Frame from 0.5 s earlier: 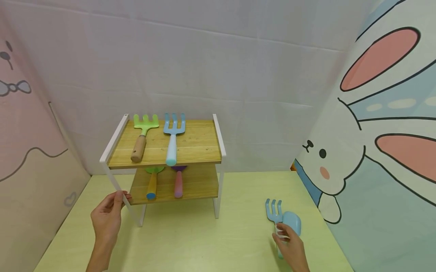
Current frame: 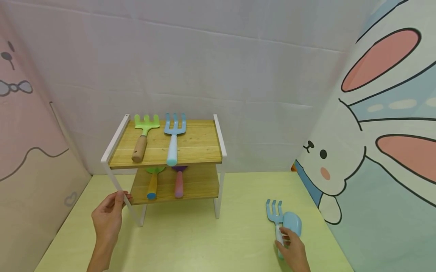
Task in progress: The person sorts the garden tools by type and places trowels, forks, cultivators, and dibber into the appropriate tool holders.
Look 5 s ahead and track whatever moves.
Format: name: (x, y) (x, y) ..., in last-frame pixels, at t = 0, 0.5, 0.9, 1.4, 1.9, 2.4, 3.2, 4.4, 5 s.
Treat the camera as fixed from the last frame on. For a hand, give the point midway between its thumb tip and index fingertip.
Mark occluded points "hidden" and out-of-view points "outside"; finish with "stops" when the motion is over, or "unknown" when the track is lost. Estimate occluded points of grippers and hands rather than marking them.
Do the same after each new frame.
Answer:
light blue garden fork: (277, 224) (277, 224) (276, 224) (274, 225) (273, 225) (269, 222) (265, 218) (254, 211) (249, 207)
right hand: (277, 236) (277, 238) (275, 238) (272, 237) (271, 236) (269, 234) (264, 232) (254, 229) (248, 225)

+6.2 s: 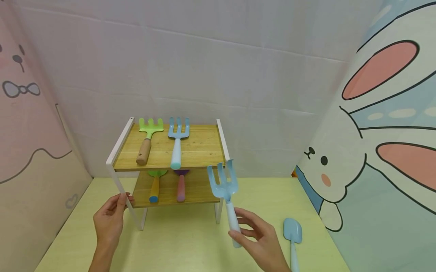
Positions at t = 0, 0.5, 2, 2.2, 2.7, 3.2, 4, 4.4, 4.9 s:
light blue garden fork: (228, 202) (219, 194) (210, 166) (209, 165) (208, 159) (207, 151) (203, 142) stops
right hand: (231, 220) (222, 213) (215, 182) (214, 179) (210, 172) (207, 161) (207, 155) (208, 150) (206, 147)

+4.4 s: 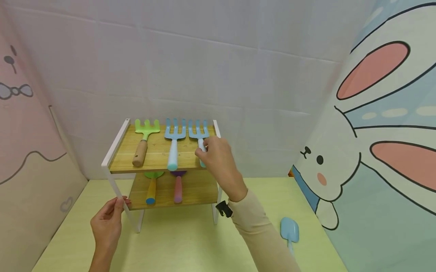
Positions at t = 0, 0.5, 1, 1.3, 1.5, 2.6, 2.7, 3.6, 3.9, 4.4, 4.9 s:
right hand: (204, 150) (202, 148) (202, 148) (199, 149) (198, 146) (206, 160) (208, 163) (226, 184) (232, 190) (241, 202) (251, 216)

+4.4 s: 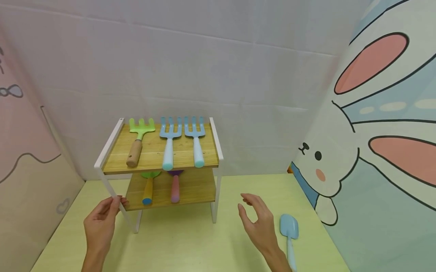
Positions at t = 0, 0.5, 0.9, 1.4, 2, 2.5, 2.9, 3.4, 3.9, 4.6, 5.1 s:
light blue garden trowel: (289, 239) (289, 239) (289, 239) (289, 239) (289, 239) (289, 239) (289, 239) (289, 237) (288, 238) (286, 238) (279, 234)
right hand: (239, 201) (250, 215) (259, 221) (272, 227) (285, 233) (292, 242) (291, 248) (289, 252) (287, 249) (283, 250) (275, 246)

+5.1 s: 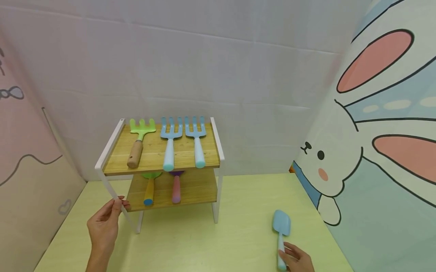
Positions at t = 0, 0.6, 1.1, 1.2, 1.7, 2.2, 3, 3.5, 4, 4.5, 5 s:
light blue garden trowel: (280, 236) (272, 230) (268, 226) (266, 224) (260, 221) (253, 219) (234, 219) (221, 220) (210, 216) (204, 206) (203, 197)
right hand: (278, 247) (271, 243) (267, 240) (266, 239) (259, 235) (254, 234) (238, 235) (227, 236) (216, 232) (210, 223) (206, 213)

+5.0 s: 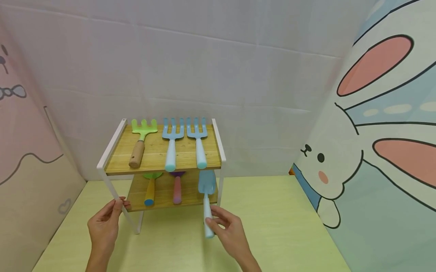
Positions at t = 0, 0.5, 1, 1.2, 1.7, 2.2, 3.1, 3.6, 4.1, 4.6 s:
light blue garden trowel: (206, 198) (205, 193) (202, 188) (200, 186) (199, 184) (198, 185) (199, 179) stops
right hand: (206, 214) (203, 205) (199, 200) (197, 198) (195, 197) (196, 200) (198, 192) (199, 190) (197, 186) (195, 189)

